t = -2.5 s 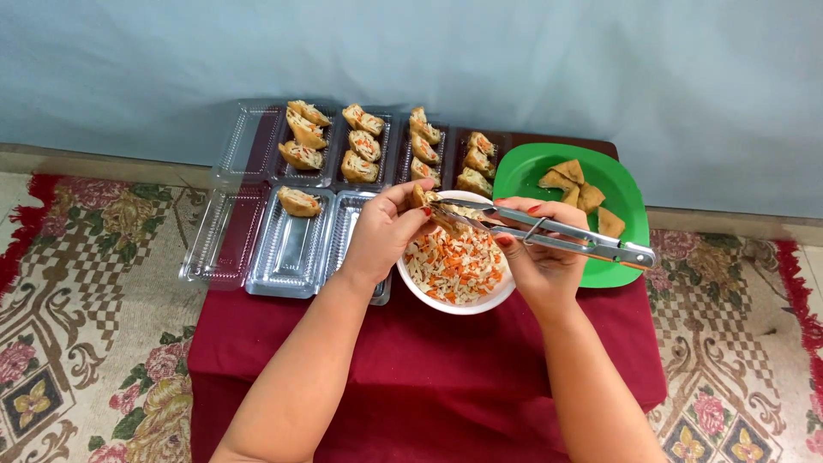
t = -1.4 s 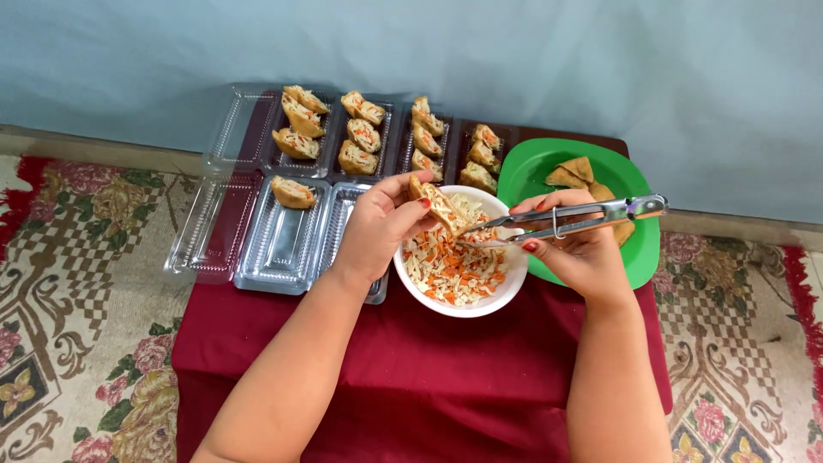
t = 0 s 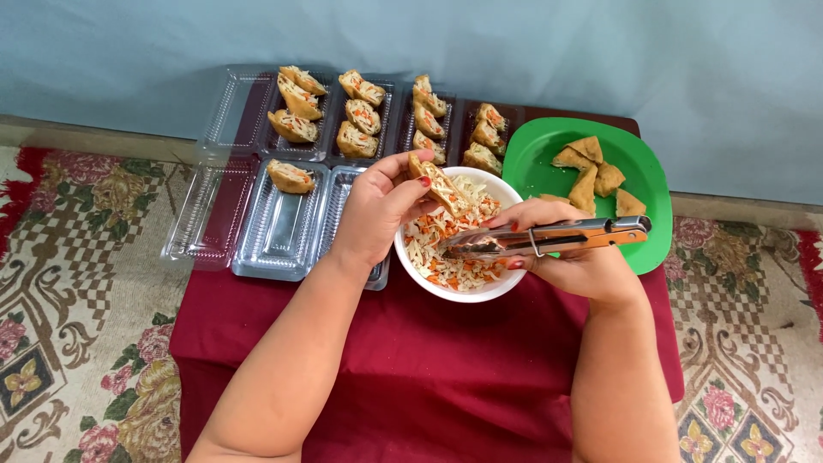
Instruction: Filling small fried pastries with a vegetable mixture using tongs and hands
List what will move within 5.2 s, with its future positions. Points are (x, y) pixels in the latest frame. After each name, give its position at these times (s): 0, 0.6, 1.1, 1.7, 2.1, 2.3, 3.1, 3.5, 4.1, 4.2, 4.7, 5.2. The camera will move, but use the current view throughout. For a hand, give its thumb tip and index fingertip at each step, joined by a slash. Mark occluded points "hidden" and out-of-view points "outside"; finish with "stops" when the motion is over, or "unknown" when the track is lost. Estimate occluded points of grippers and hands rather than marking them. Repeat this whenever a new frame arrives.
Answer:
metal tongs: (547, 238) (604, 225) (597, 201) (620, 191) (616, 197) (596, 200) (597, 205) (600, 213) (609, 200) (611, 198) (610, 193) (613, 229)
left hand: (429, 181)/(432, 153) (428, 182)/(430, 152) (433, 191)/(437, 152) (431, 187)/(436, 154) (418, 181)/(430, 148) (423, 183)/(429, 148) (428, 187)/(431, 145) (438, 200)/(429, 144) (432, 204)/(431, 145) (430, 202)/(432, 145) (436, 213)/(435, 145) (430, 203)/(431, 147)
right hand: (505, 262)/(519, 234) (562, 248)/(588, 217) (553, 209)/(589, 184) (595, 200)/(626, 173) (575, 214)/(617, 179) (558, 208)/(592, 180) (555, 214)/(588, 186) (554, 224)/(589, 193) (570, 211)/(602, 182) (573, 207)/(604, 178) (575, 202)/(606, 176) (570, 237)/(601, 210)

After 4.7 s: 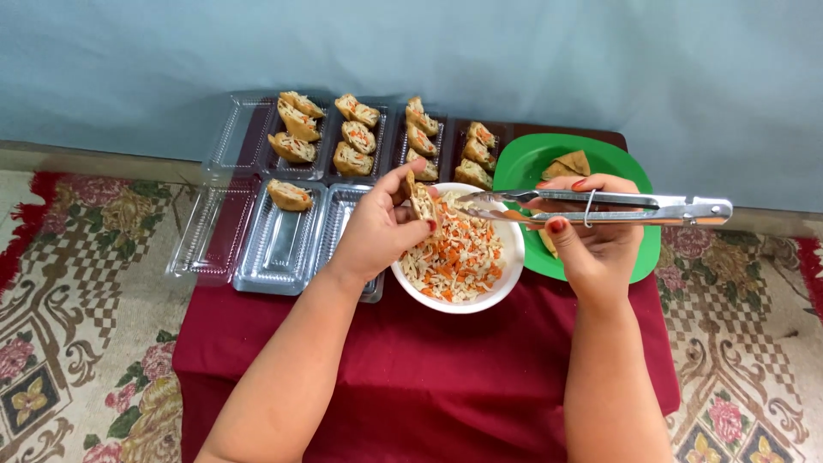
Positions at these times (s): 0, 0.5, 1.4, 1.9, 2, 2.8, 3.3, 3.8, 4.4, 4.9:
metal tongs: (592, 207) (597, 242) (574, 245) (589, 241) (576, 234) (524, 204) (583, 215) (618, 223) (594, 238) (612, 225)
stuffed fried pastry: (422, 202) (418, 197) (407, 222) (410, 204) (410, 198) (420, 196) (424, 199) (451, 238) stops
left hand: (426, 229)/(424, 163) (420, 219)/(421, 166) (425, 241)/(402, 193) (425, 236)/(404, 177) (425, 228)/(408, 173) (431, 212)/(416, 147) (448, 251)/(415, 150) (459, 278)/(452, 195) (457, 284)/(450, 210) (459, 284)/(450, 231)
right hand: (558, 216)/(587, 190) (555, 251)/(584, 223) (551, 247)/(578, 229) (561, 242)/(590, 223) (543, 244)/(570, 219) (485, 255)/(475, 211) (535, 252)/(556, 211) (561, 247)/(602, 206) (532, 254)/(581, 219) (565, 245)/(606, 208)

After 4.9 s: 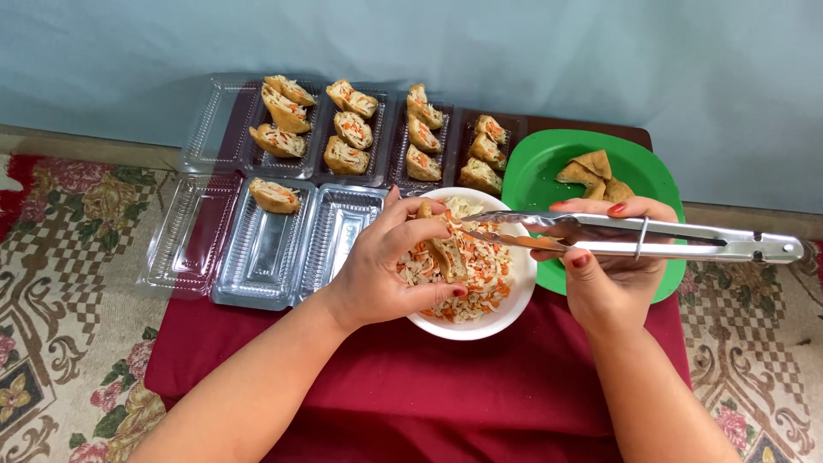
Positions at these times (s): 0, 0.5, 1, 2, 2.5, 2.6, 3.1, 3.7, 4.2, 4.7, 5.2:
metal tongs: (630, 237) (636, 236) (615, 237) (650, 256) (606, 273) (609, 272) (631, 262) (605, 282) (603, 277) (642, 227) (601, 234)
stuffed fried pastry: (442, 244) (439, 243) (440, 244) (439, 245) (439, 250) (438, 247) (436, 239) (436, 238) (431, 241) (435, 234) (435, 226)
left hand: (455, 293)/(446, 237) (457, 292)/(443, 230) (464, 289)/(437, 241) (428, 268)/(434, 254) (447, 267)/(448, 243) (445, 260)/(449, 240) (433, 245)/(441, 238) (435, 247)/(442, 237) (429, 253)/(436, 237) (425, 252)/(422, 228) (422, 239)/(425, 222)
right hand: (575, 258)/(623, 216) (577, 256)/(627, 217) (547, 257)/(589, 216) (577, 272)/(634, 233) (536, 281)/(584, 251) (538, 281)/(586, 249) (561, 277)/(614, 239) (525, 286)/(577, 260) (527, 284)/(581, 254) (586, 266)/(611, 215) (546, 262)/(571, 221)

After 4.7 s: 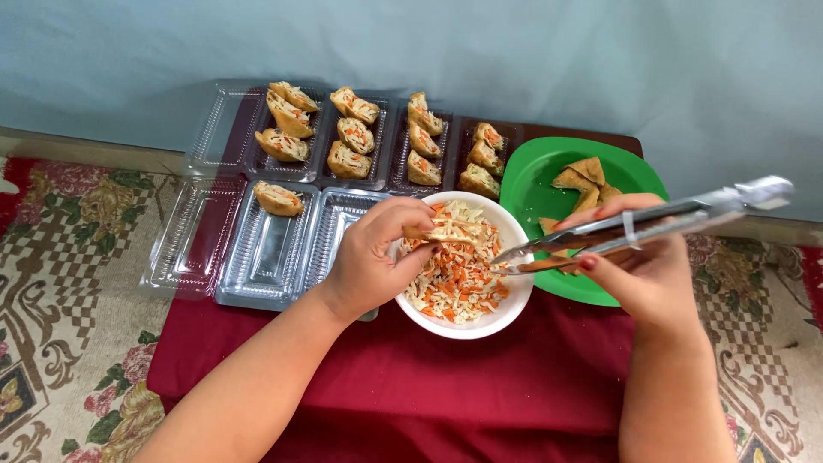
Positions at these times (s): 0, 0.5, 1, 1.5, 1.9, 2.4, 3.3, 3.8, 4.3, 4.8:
metal tongs: (637, 228) (598, 235) (569, 270) (603, 260) (605, 253) (582, 260) (618, 251) (597, 266) (597, 263) (609, 253)
right hand: (584, 265)/(608, 216) (546, 261)/(570, 222) (511, 281)/(529, 255) (536, 276)/(561, 251) (543, 273)/(565, 240) (525, 274)/(545, 249) (563, 260)/(607, 230) (533, 273)/(578, 247) (533, 269)/(574, 245) (553, 280)/(568, 242)

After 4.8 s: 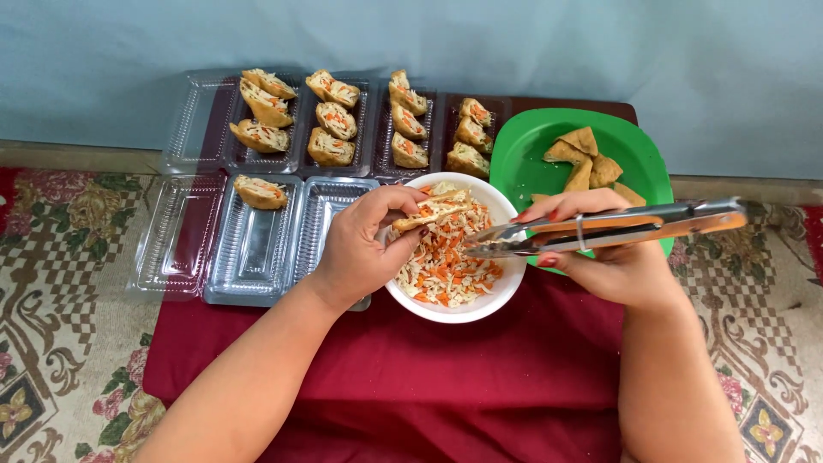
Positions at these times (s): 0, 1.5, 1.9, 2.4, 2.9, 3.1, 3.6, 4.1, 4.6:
metal tongs: (598, 229) (634, 240) (615, 233) (608, 242) (609, 249) (602, 257) (612, 268) (611, 263) (598, 258)
right hand: (543, 260)/(555, 219) (566, 266)/(602, 221) (548, 254)/(594, 213) (539, 250)/(578, 224) (536, 249)/(575, 229) (529, 263)/(569, 239) (531, 277)/(573, 249) (532, 270)/(574, 243) (526, 263)/(567, 236)

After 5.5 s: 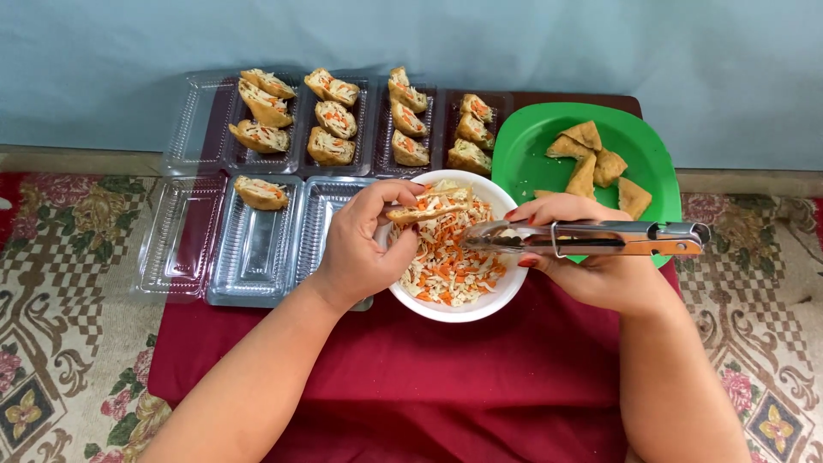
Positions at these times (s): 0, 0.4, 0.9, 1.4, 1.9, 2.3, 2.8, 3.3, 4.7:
metal tongs: (581, 238) (579, 238) (574, 250) (639, 230) (607, 243) (633, 229) (634, 225) (613, 244) (592, 262)
stuffed fried pastry: (424, 208) (431, 203) (435, 205) (436, 207) (430, 215) (432, 215) (433, 216) (432, 218) (420, 228)
left hand: (410, 233)/(409, 201) (412, 232)/(412, 197) (414, 233)/(413, 204) (417, 232)/(414, 208) (415, 238)/(419, 216) (416, 238)/(420, 216) (416, 239)/(418, 218) (415, 241)/(420, 219) (420, 238)/(422, 225)
right hand: (528, 257)/(530, 224) (518, 255)/(530, 218) (528, 265)/(530, 237) (567, 255)/(599, 214) (536, 252)/(572, 219) (558, 248)/(607, 205) (561, 241)/(613, 198) (542, 254)/(560, 238) (517, 269)/(552, 242)

